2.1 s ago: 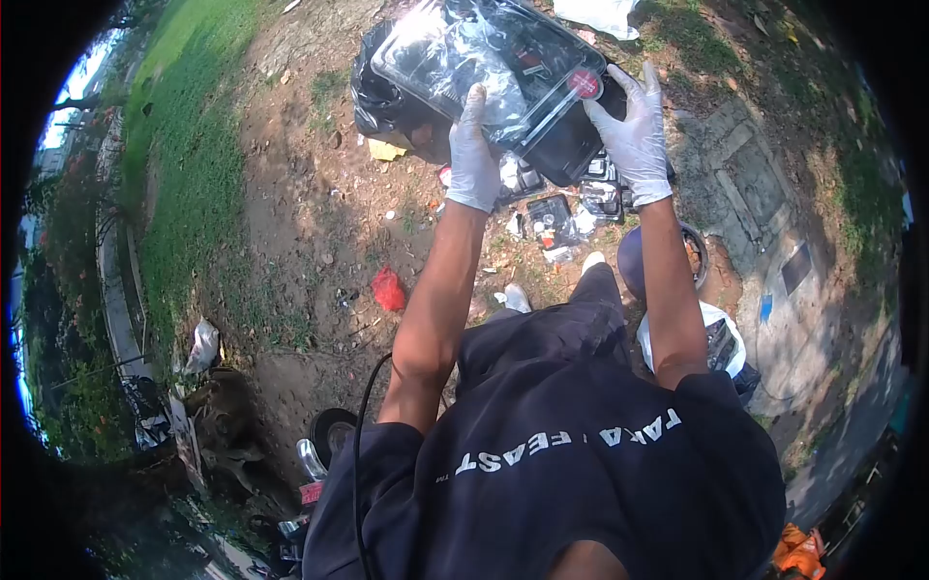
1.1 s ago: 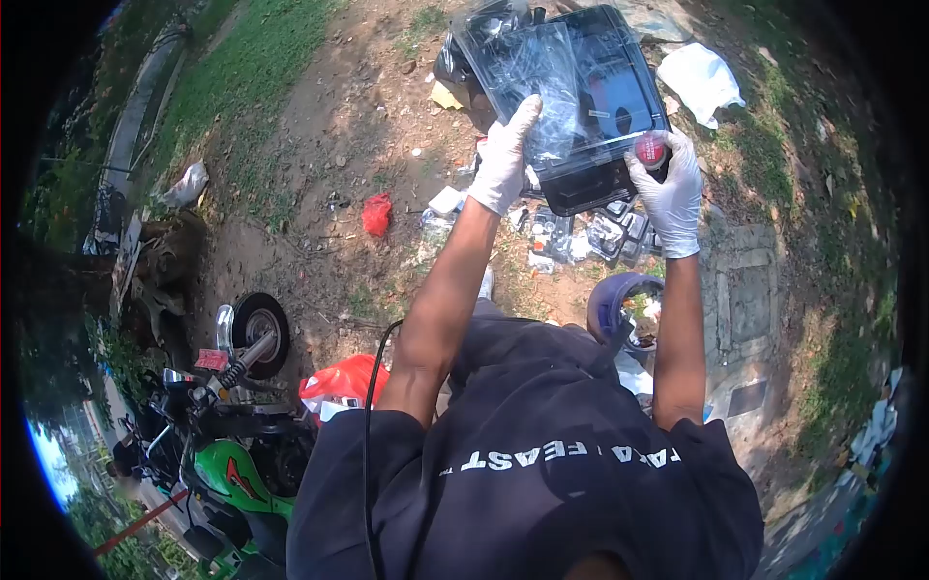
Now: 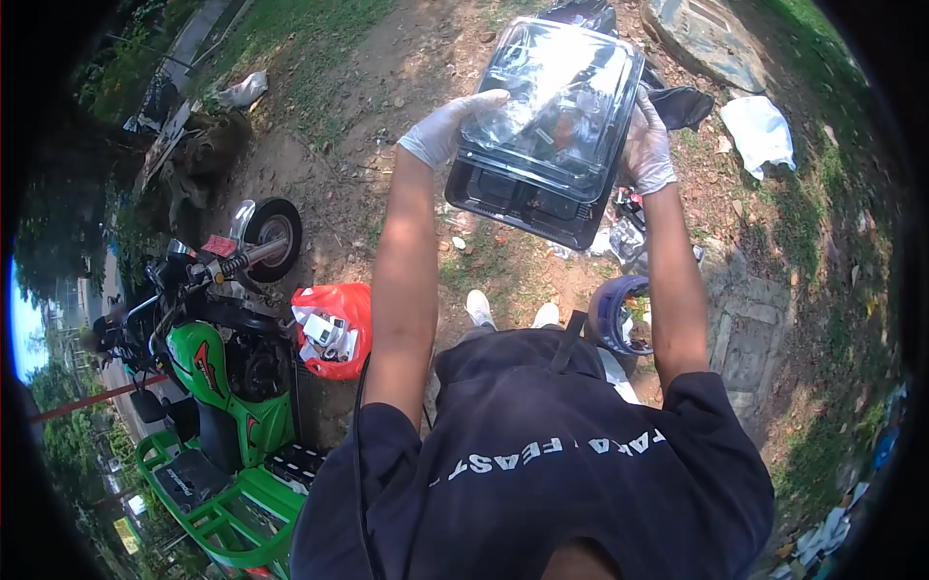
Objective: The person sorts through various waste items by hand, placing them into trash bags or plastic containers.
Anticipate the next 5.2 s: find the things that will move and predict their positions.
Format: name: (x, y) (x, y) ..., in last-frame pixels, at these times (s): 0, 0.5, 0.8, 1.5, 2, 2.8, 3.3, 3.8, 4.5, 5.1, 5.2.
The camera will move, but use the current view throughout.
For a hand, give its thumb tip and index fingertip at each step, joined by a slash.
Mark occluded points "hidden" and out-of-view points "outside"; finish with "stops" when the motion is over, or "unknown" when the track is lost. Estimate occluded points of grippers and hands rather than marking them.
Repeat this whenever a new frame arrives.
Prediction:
black meal tray with clear lid: (544, 128) (519, 148) (530, 168) (550, 169) (373, 199) (554, 252) (599, 420) (611, 449) (622, 425) (620, 415) (620, 415)
black plastic spoon: hidden hidden hidden hidden (702, 157) (660, 488) (579, 541) (589, 506) (609, 470) hidden hidden
white plastic bag of trays: (615, 377) (615, 377) (615, 377) (615, 377) (615, 377) (615, 377) (615, 377) (615, 377) (612, 442) (604, 421) (602, 423)
left hand: (499, 96)/(510, 104) (476, 106)/(485, 113) (493, 123)/(498, 133) (501, 133)/(509, 145) (327, 212)/(338, 206) (525, 238)/(530, 235) (603, 403)/(598, 399) (613, 450)/(613, 435) (616, 427)/(624, 423) (592, 402)/(588, 391) (586, 398)/(578, 390)
right hand: (634, 95)/(619, 87) (595, 83)/(562, 69) (572, 103)/(553, 92) (673, 86)/(662, 77) (724, 163)/(719, 153) (643, 490)/(650, 486) (567, 531)/(569, 529) (584, 507)/(575, 506) (606, 466)/(601, 459) (615, 455)/(607, 451) (618, 467)/(611, 460)

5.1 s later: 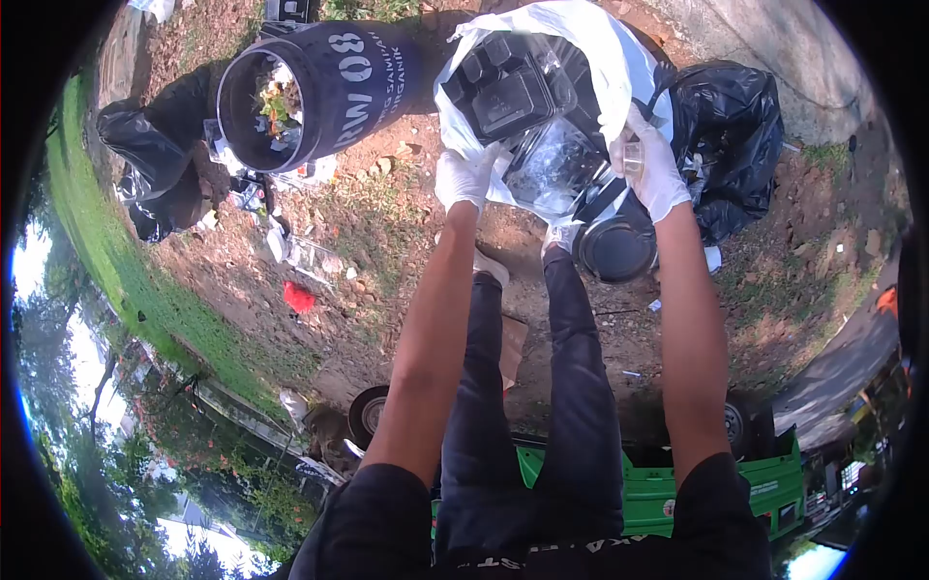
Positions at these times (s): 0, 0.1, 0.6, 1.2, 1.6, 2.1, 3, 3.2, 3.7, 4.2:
small sauce cup with red sticker: (629, 157) (665, 166) hidden hidden hidden hidden hidden hidden hidden hidden
black plastic spoon: hidden hidden hidden (398, 317) (416, 425) (456, 397) hidden hidden hidden hidden
white plastic bag of trays: (549, 109) (554, 113) (569, 105) (550, 108) stops
brown paper bag: (512, 351) (512, 351) (512, 351) (512, 351) (512, 351) (499, 344) (492, 348) stops
left hand: (483, 151)/(461, 157) (483, 156)/(467, 171) (461, 172)/(452, 163) (400, 354)/(409, 333) (411, 424)/(414, 419) (464, 405)/(477, 405) (421, 418)/(426, 413) (379, 407)/(385, 402) (295, 317)/(304, 313) (280, 230)/(287, 231)
right hand: (631, 105)/(611, 127) (668, 109)/(638, 124) (714, 108)/(692, 119) (417, 340)/(429, 328) (427, 428)/(431, 419) (440, 403)/(455, 401) (369, 331)/(376, 321) (328, 281)/(336, 268) (303, 203)/(311, 192) (247, 188)/(255, 172)

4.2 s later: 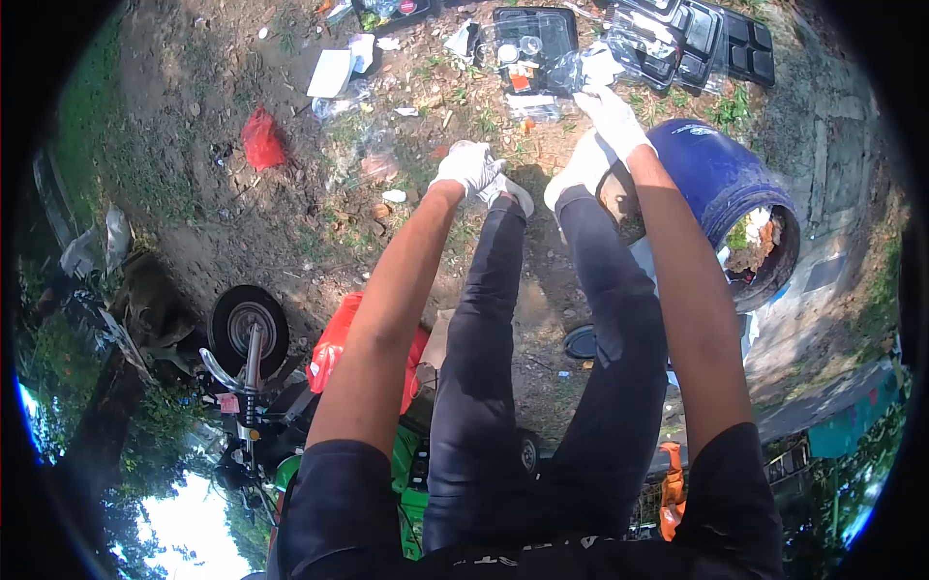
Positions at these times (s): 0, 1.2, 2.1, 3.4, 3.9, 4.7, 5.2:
black lidded tray with orange sauce packet: (536, 51) (533, 53) (541, 58) (543, 65) (467, 65) (449, 50) (537, 34)
small clear plastic cups: (518, 51) (488, 37) hidden hidden hidden (358, 113) (428, 52)
left hand: (504, 163)/(486, 156) (501, 44)/(488, 47) (510, 45)/(502, 50) (516, 63)/(514, 62) (428, 70)/(432, 68) (381, 54)/(395, 43) outside/(443, 0)
right hand: (577, 100)/(588, 91) (570, 52)/(575, 42) (591, 56)/(590, 32) (563, 57)/(585, 60) (495, 54)/(511, 50) (500, 47)/(527, 37) (634, 64)/(626, 43)

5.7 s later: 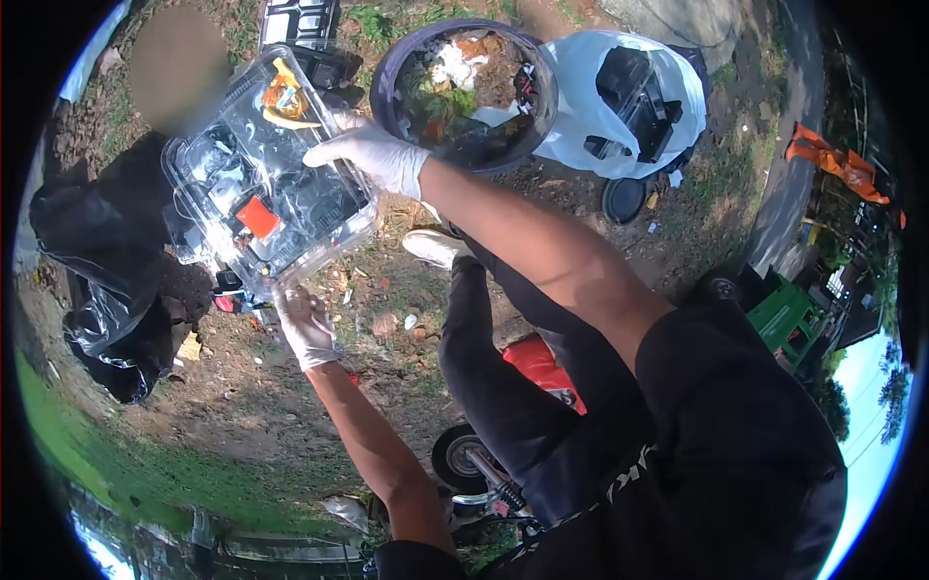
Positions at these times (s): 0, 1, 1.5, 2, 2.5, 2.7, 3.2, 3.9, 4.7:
white plastic bag of trays: (621, 104) (621, 104) (624, 125) (617, 123) (616, 125) (621, 115) (593, 103) stops
black lidded tray with orange sauce packet: (269, 174) (671, 135) (667, 131) (648, 119) (674, 121) (672, 107) (639, 82) (649, 153) (649, 153)
small clear plastic cups: (305, 304) (553, 215) (645, 189) (645, 178) hidden hidden hidden (590, 396) (580, 337)
left hand: (276, 290)/(290, 278) (633, 169)/(629, 164) (652, 152)/(648, 154) (656, 149)/(648, 150) (663, 155)/(655, 156) (665, 152)/(658, 152) (561, 235)/(573, 224) (574, 402)/(569, 396) (578, 356)/(579, 354)
right hand: (309, 162)/(300, 140) (696, 153)/(688, 146) (687, 141)/(679, 136) (674, 122)/(679, 122) (642, 137)/(655, 108) (630, 119)/(643, 87) (618, 112)/(619, 81) (629, 193)/(636, 160) (599, 257)/(594, 231)

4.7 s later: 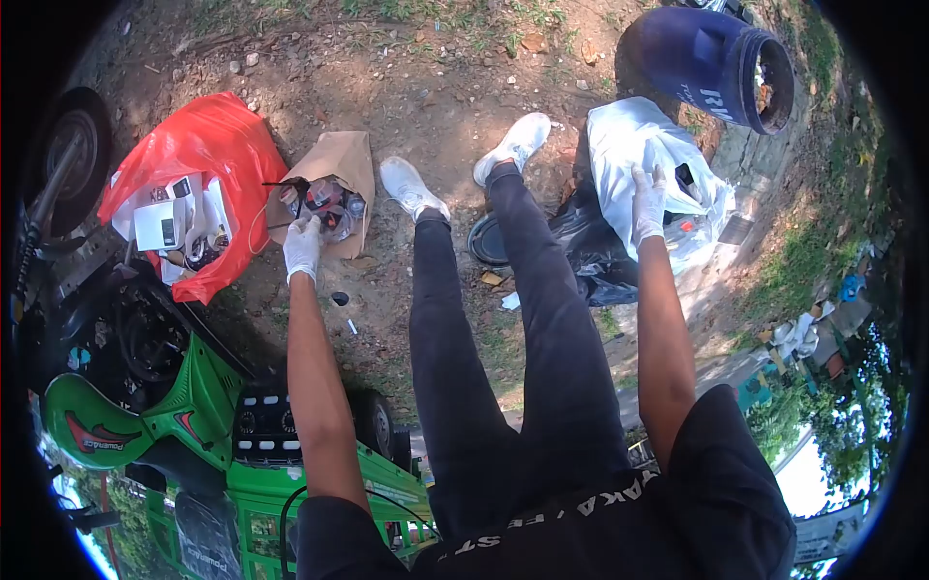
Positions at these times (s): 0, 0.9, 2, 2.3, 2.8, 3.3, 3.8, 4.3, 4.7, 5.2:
brown paper bag: (325, 196) (328, 194) (326, 216) (326, 216) (326, 216) (326, 216) hidden hidden hidden hidden
left hand: (315, 217)/(311, 221) (426, 120)/(412, 118) outside unknown
right hand: (635, 164)/(651, 157) outside (715, 6)/(703, 10) outside unknown

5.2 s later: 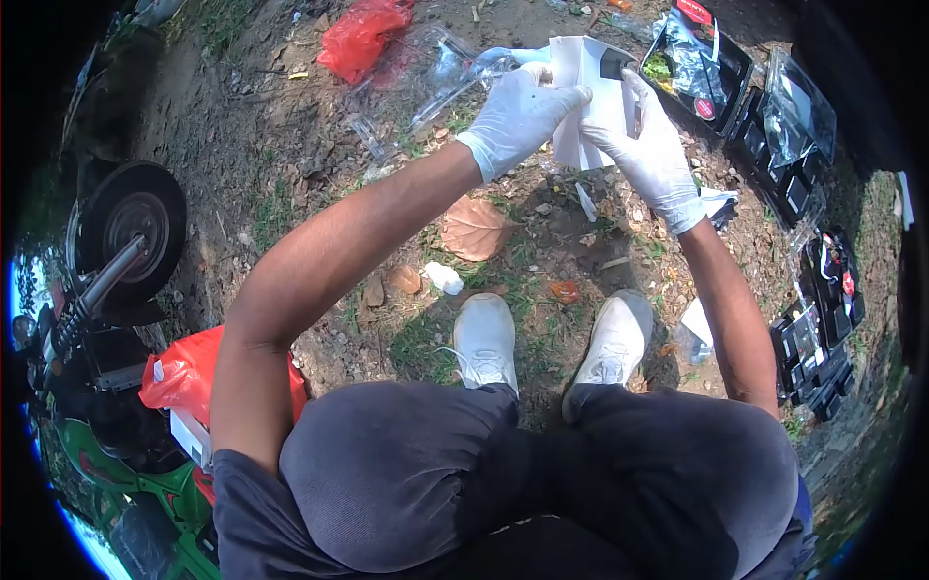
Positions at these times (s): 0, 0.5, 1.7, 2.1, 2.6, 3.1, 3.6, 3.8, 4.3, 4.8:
white paper food box: (588, 101) (578, 127) (547, 166) (524, 180) (530, 177) (559, 204) (552, 204) (559, 186) (600, 168) (604, 172)
crumpled white tissue: hidden hidden hidden hidden (560, 176) (570, 183) (577, 189) (706, 216) outside outside
left hand: (588, 98)/(573, 93) (589, 128)/(567, 117) (515, 123)/(515, 130) (508, 121)/(506, 128) (514, 120)/(508, 128) (530, 148)/(530, 146) (507, 148)/(503, 157) (509, 126)/(516, 136) (553, 98)/(556, 105) (556, 110)/(554, 114)
right hand: (587, 128)/(631, 76) (605, 136)/(605, 105) (617, 180)/(591, 131) (595, 179)/(570, 167) (568, 193)/(560, 141) (562, 190)/(561, 181) (594, 195)/(591, 190) (703, 224)/(703, 217) outside/(798, 574) unknown

